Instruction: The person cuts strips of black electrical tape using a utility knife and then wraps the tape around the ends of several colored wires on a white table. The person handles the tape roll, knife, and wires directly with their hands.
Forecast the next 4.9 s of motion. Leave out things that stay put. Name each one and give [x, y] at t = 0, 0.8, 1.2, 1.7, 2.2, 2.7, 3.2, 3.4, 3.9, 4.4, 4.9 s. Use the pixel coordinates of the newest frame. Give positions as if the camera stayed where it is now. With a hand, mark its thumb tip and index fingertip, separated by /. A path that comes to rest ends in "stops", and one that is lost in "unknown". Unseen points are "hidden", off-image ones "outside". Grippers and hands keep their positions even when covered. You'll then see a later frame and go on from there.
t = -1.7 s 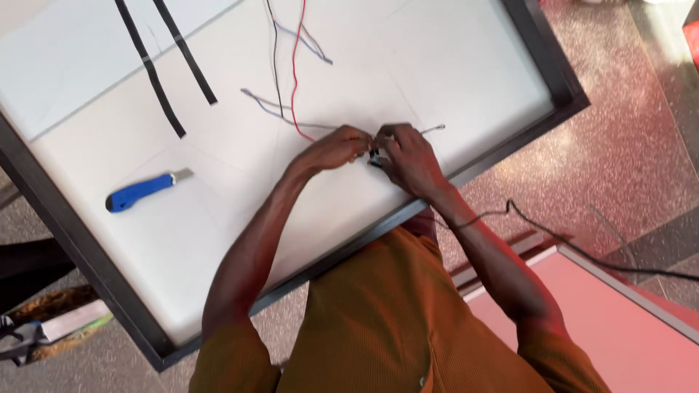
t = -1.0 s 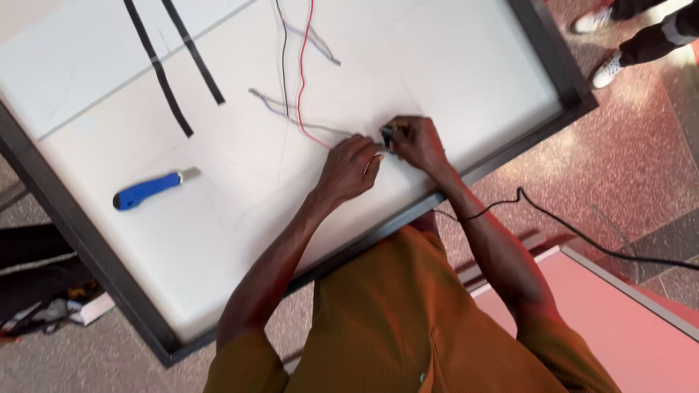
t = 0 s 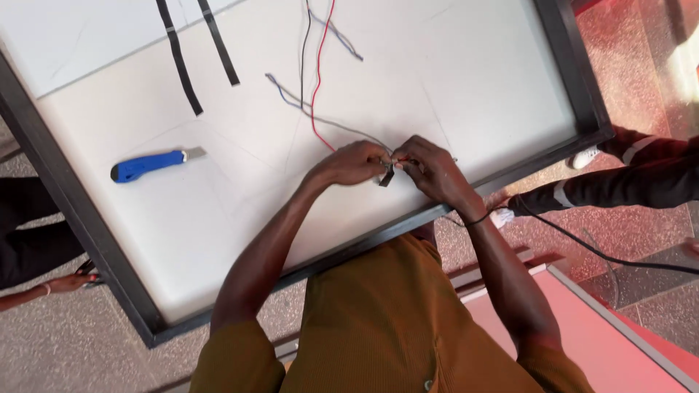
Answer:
short piece of black electrical tape: [388, 174] [391, 141] [393, 136] [402, 153] [389, 149] [390, 151] [396, 153] [395, 155] [398, 155] [392, 158] [392, 157]
left hand: [385, 170]/[386, 171] [388, 160]/[388, 162] [401, 152]/[398, 149] [396, 154]/[392, 158] [383, 159]/[385, 151] [373, 149]/[378, 140] [382, 164]/[386, 151] [393, 166]/[387, 146] [391, 161]/[392, 158] [375, 161]/[374, 165] [377, 164]/[379, 154]
right hand: [397, 164]/[395, 157] [399, 137]/[396, 147] [401, 133]/[396, 140] [401, 146]/[390, 143] [396, 135]/[391, 141] [398, 139]/[399, 149] [399, 141]/[406, 151] [401, 144]/[409, 154] [401, 153]/[403, 157] [401, 158]/[404, 158] [401, 151]/[393, 152]

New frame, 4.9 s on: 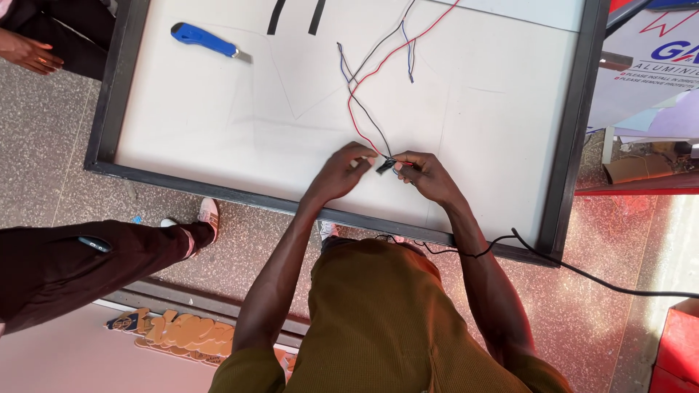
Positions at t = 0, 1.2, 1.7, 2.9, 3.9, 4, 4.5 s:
blue utility knife: [210, 42] [210, 42] [210, 42] [210, 42] [366, 127] [371, 129] [437, 113]
short piece of black electrical tape: [386, 166] [394, 154] [398, 158] [380, 158] stops
left hand: [371, 160]/[378, 156] [393, 147]/[395, 148] [390, 161]/[401, 151] [336, 130]/[349, 120] [371, 110]/[388, 110] [374, 109]/[395, 111] [396, 117]/[404, 103]
right hand: [396, 167]/[389, 165] [398, 155]/[392, 164] [403, 153]/[396, 163] [399, 160]/[400, 148] [381, 121]/[360, 137] [380, 128]/[366, 136] [425, 125]/[425, 117]

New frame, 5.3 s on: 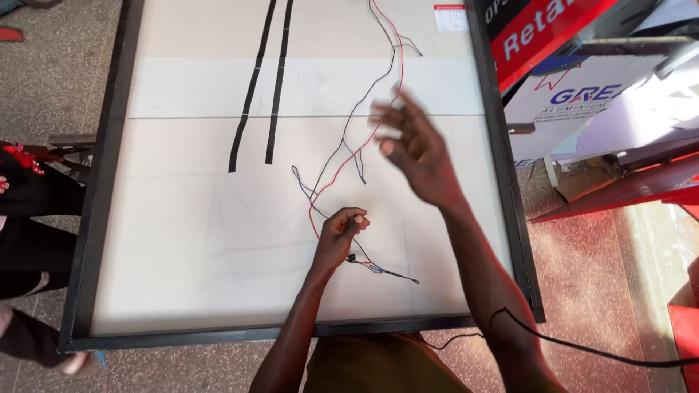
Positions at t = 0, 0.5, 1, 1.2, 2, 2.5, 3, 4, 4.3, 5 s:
left hand: [360, 219]/[366, 214] [382, 240]/[387, 235] [355, 254]/[364, 248] [346, 262]/[351, 250] [347, 263]/[348, 257] [343, 260]/[349, 255] [359, 258]/[360, 261] [340, 261]/[358, 231] [346, 250]/[363, 246] [359, 247]/[356, 247]
right hand: [380, 146]/[399, 87] [388, 264]/[382, 252] [387, 274]/[383, 259] [392, 267]/[388, 256] [365, 261]/[361, 259] [365, 265]/[361, 271] [370, 258]/[361, 263] [362, 257]/[356, 255] [368, 259]/[360, 263] [363, 256]/[362, 254]

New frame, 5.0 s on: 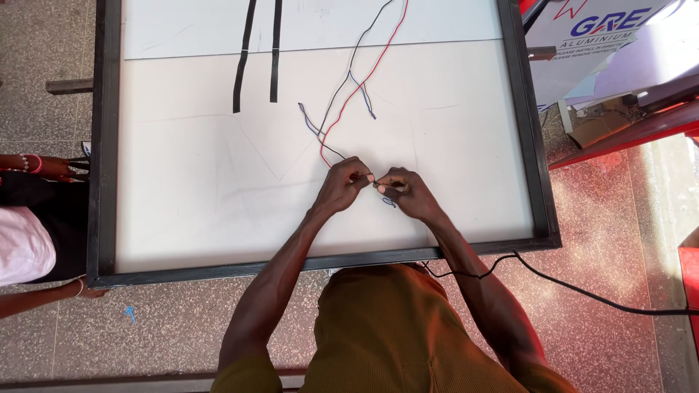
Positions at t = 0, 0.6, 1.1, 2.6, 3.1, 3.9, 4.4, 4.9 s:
right hand: [377, 189]/[376, 188] [381, 188]/[377, 189] [383, 183]/[379, 184] [386, 187]/[386, 186] [387, 183]/[387, 185] [385, 187]/[384, 185] [392, 185]/[387, 187] [386, 197]/[378, 194]

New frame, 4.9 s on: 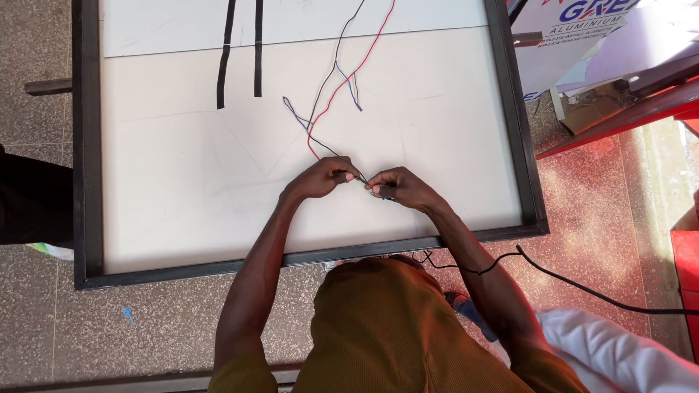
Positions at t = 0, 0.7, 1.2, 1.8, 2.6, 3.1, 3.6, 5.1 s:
short piece of black electrical tape: [364, 181] [355, 200] stops
left hand: [352, 177]/[358, 181] [329, 165]/[329, 167] [317, 162]/[316, 143] [322, 157]/[320, 147] [291, 184]/[296, 173] [221, 154]/[230, 146] [218, 115]/[217, 110] [211, 113]/[212, 109]
right hand: [373, 191]/[366, 188] [372, 202]/[372, 200] [361, 201]/[354, 191] [357, 205]/[342, 192] [304, 190]/[298, 185] [227, 165]/[221, 162] [228, 119]/[236, 120] [227, 107]/[233, 112]

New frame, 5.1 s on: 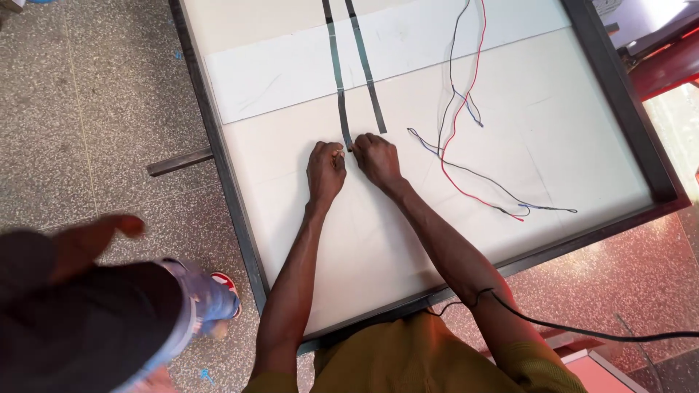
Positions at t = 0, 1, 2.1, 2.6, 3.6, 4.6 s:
short strip of black electrical tape: [346, 133] [343, 125] [377, 140] [363, 149] [476, 216] [466, 163]
left hand: [341, 153]/[342, 149] [330, 140]/[333, 142] [333, 109]/[333, 112] [359, 150]/[363, 151] [457, 193]/[464, 215] [436, 156]/[438, 153]
right hand: [354, 144]/[360, 148] [345, 150]/[347, 155] [363, 138]/[367, 125] [374, 157]/[377, 127] [471, 195]/[468, 198] [465, 168]/[465, 169]

